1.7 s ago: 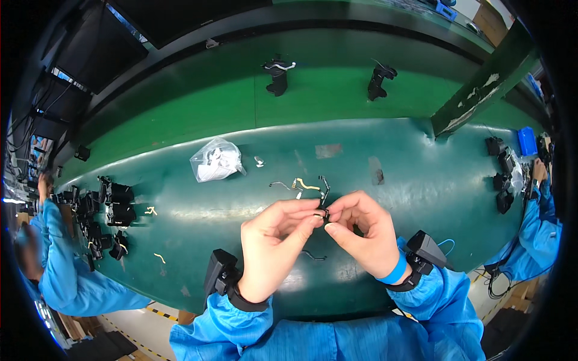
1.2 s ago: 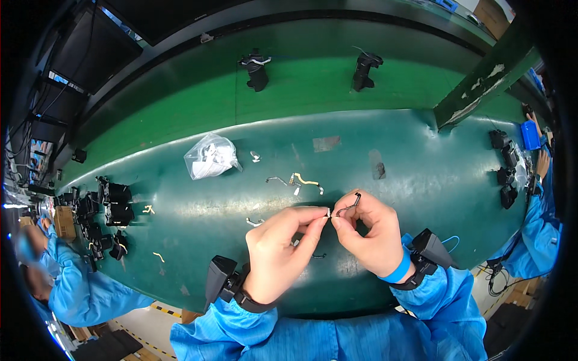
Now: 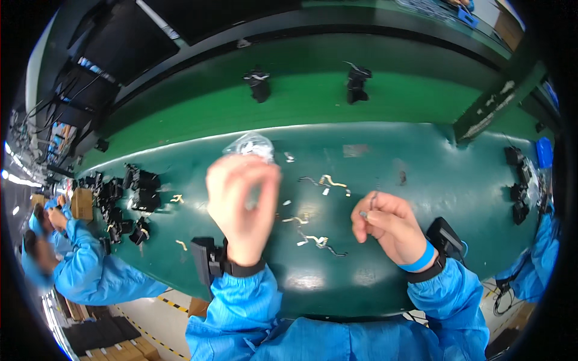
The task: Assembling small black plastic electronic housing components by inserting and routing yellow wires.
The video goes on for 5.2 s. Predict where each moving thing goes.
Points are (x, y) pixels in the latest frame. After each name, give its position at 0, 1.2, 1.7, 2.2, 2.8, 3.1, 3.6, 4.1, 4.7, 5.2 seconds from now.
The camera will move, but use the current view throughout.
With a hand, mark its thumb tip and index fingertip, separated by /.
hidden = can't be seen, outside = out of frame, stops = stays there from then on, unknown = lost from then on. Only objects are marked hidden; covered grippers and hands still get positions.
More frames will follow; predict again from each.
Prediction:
black and yellow flex cable: (371, 205) (289, 201) (288, 179) (286, 156) (315, 173) (303, 171) (368, 189) (376, 184) (350, 198) (336, 214)
black plastic housing: hidden (514, 187) (425, 172) (462, 171) (358, 235) (345, 222) (373, 209) (378, 205) (357, 212) (341, 225)
left hand: (270, 173)/(269, 169) (281, 197)/(281, 199) (323, 220)/(285, 177) (316, 209)/(273, 166) (340, 223)/(300, 172) (327, 212)/(290, 171) (321, 249)/(354, 203) (326, 249)/(361, 206) (339, 238)/(331, 214) (330, 220)/(302, 217)
right hand: (367, 214)/(367, 218) (506, 190)/(525, 190) (421, 180)/(437, 160) (476, 172)/(464, 162) (377, 216)/(348, 214) (343, 251)/(361, 194) (351, 238)/(395, 182) (353, 234)/(403, 179) (347, 240)/(380, 188) (329, 254)/(358, 207)

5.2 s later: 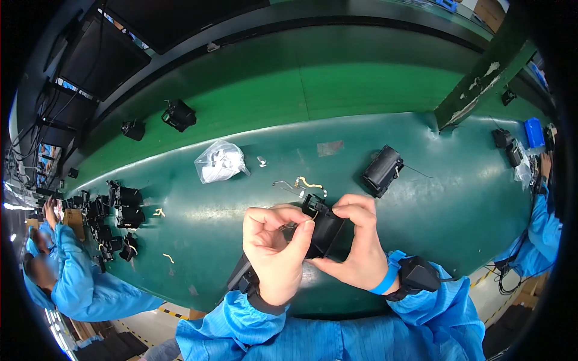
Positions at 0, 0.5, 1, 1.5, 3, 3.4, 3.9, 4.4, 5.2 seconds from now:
black and yellow flex cable: (314, 217) (314, 213) (332, 192) (348, 187) hidden hidden (351, 223) (351, 214) (339, 213)
black plastic housing: (322, 227) (322, 228) (327, 216) (336, 210) (359, 205) (353, 219) (330, 228) (339, 233) (338, 225)
left hand: (309, 223)/(279, 223) (307, 218)/(279, 220) (308, 235)/(310, 200) (328, 250)/(335, 206) (351, 228)/(355, 209) (351, 237)/(348, 207) (342, 248)/(332, 217) (336, 261)/(327, 213) (337, 245)/(329, 216)
right hand: (313, 256)/(337, 208) (318, 251)/(330, 212) (318, 246)/(349, 198) (327, 238)/(352, 189) (382, 208)/(388, 197) (380, 206)/(380, 205) (364, 227)/(366, 219) (366, 215)/(373, 208) (344, 246)/(351, 212)

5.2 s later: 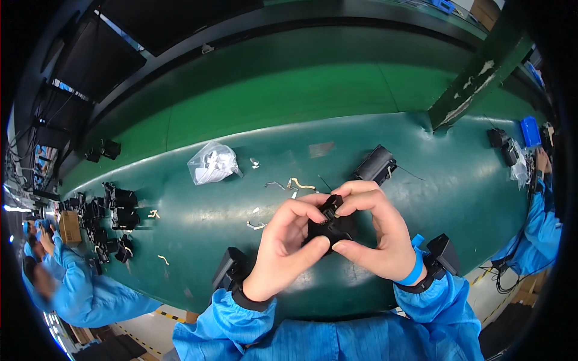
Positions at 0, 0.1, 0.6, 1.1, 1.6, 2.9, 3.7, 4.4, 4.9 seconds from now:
black plastic housing: (331, 226) (329, 229) (335, 228) (329, 216) (357, 210) (330, 233) (334, 249) (327, 65) (275, 93)
left hand: (329, 247)/(320, 217) (322, 233)/(319, 223) (324, 229)/(320, 235) (315, 229)/(311, 227) (339, 220)/(327, 219) (311, 241)/(307, 239) (313, 261)/(316, 250) (292, 202)/(288, 190) (285, 199)/(278, 199)
right hand: (337, 247)/(343, 213) (335, 249)/(339, 218) (335, 251)/(339, 226) (332, 246)/(338, 230) (366, 228)/(371, 210) (334, 253)/(336, 234) (334, 272)/(331, 234) (318, 63)/(327, 33) (357, 78)/(374, 35)

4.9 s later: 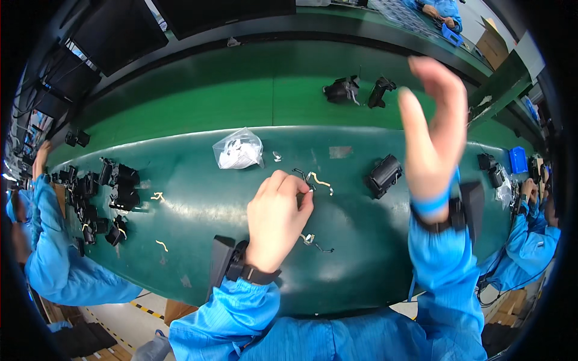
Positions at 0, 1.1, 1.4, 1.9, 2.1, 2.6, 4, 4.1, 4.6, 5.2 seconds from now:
black and yellow flex cable: (302, 174) (353, 210) (367, 206) (361, 196) (351, 217) hidden hidden hidden hidden hidden
clear plastic bag of white pieces: (238, 150) (238, 150) (238, 150) (238, 150) (238, 150) (238, 150) (238, 150) (238, 150) (237, 150) (214, 176)
left hand: (304, 194)/(299, 192) (328, 222)/(333, 214) (262, 176)/(260, 170) (214, 150)/(208, 149) (181, 155)/(178, 141) (377, 224)/(368, 216) (386, 259)/(373, 256) (361, 255)/(348, 254) (355, 303)/(351, 295) (357, 315)/(363, 286)
right hand: (397, 96)/(417, 67) (340, 224)/(348, 219) (348, 223)/(355, 218) (356, 215)/(360, 213) (358, 216)/(360, 219) (421, 192)/(402, 190) (441, 200)/(432, 192) (403, 183)/(392, 159) (254, 144)/(257, 145) (229, 162)/(235, 172)

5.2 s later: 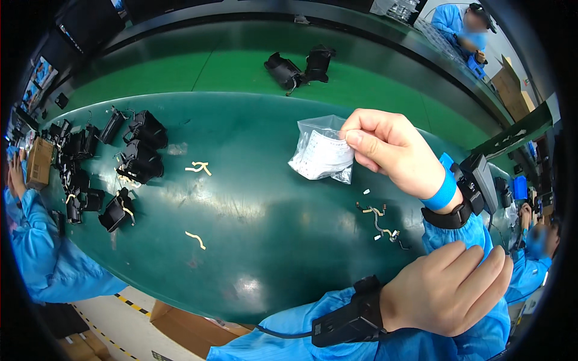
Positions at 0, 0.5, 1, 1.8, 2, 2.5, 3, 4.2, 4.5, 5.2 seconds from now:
black and yellow flex cable: hidden hidden (464, 213) (420, 144) (423, 151) (413, 159) (383, 147) (453, 180) stops
black plastic housing: (451, 180) (451, 180) (451, 180) (452, 184) (476, 197) (447, 222) (414, 199) (451, 194) stops
clear plastic bag of white pieces: (322, 150) (313, 141) (315, 156) stops
left hand: (489, 284)/(497, 257) (483, 277)/(491, 253) (450, 219)/(449, 209) (416, 205)/(420, 150) (426, 219)/(434, 151) (420, 216)/(409, 158) (408, 206)/(372, 155) (429, 214)/(449, 193) (433, 212)/(450, 194) (434, 211)/(448, 193)
right hand: (345, 136)/(343, 150) (332, 142)/(330, 146) (452, 171)/(457, 144) (437, 196)/(457, 157) (481, 190)/(453, 177) (455, 204)/(424, 204) (417, 248)/(434, 231) (423, 220)/(461, 183) (421, 228)/(459, 189) (424, 228)/(459, 184)

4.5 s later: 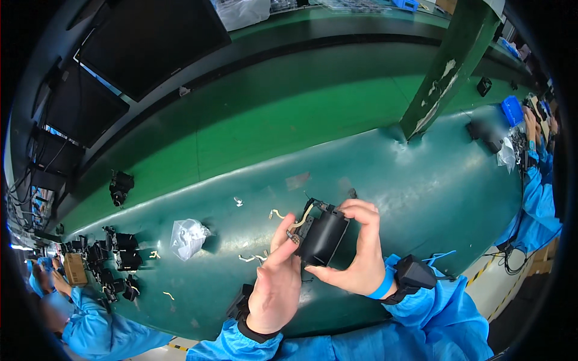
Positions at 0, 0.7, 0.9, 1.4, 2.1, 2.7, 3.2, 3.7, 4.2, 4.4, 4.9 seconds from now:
black and yellow flex cable: (303, 220) (309, 220) (303, 218) (297, 222) (306, 226) (310, 241) (314, 244) (321, 237) (321, 235) (307, 241) (306, 259)
black plastic housing: (322, 236) (321, 233) (317, 234) (306, 241) (309, 242) (302, 248) (302, 255) (319, 255) (311, 252) (308, 253) (304, 263)
left hand: (251, 273)/(296, 240) (260, 270)/(302, 235) (251, 268)/(294, 234) (239, 270)/(285, 237) (265, 274)/(305, 237) (310, 269)/(281, 242) (323, 269)/(291, 242) (327, 285)/(306, 241) (321, 279)/(302, 243) (303, 268)/(298, 250) (300, 262)/(299, 263)
right hand: (309, 263)/(343, 212) (311, 263)/(338, 208) (312, 263)/(333, 210) (311, 268)/(315, 217) (309, 272)/(319, 215) (324, 279)/(318, 223) (328, 249)/(327, 241) (338, 235)/(338, 227) (323, 270)/(321, 229) (321, 272)/(316, 236) (316, 286)/(309, 255)

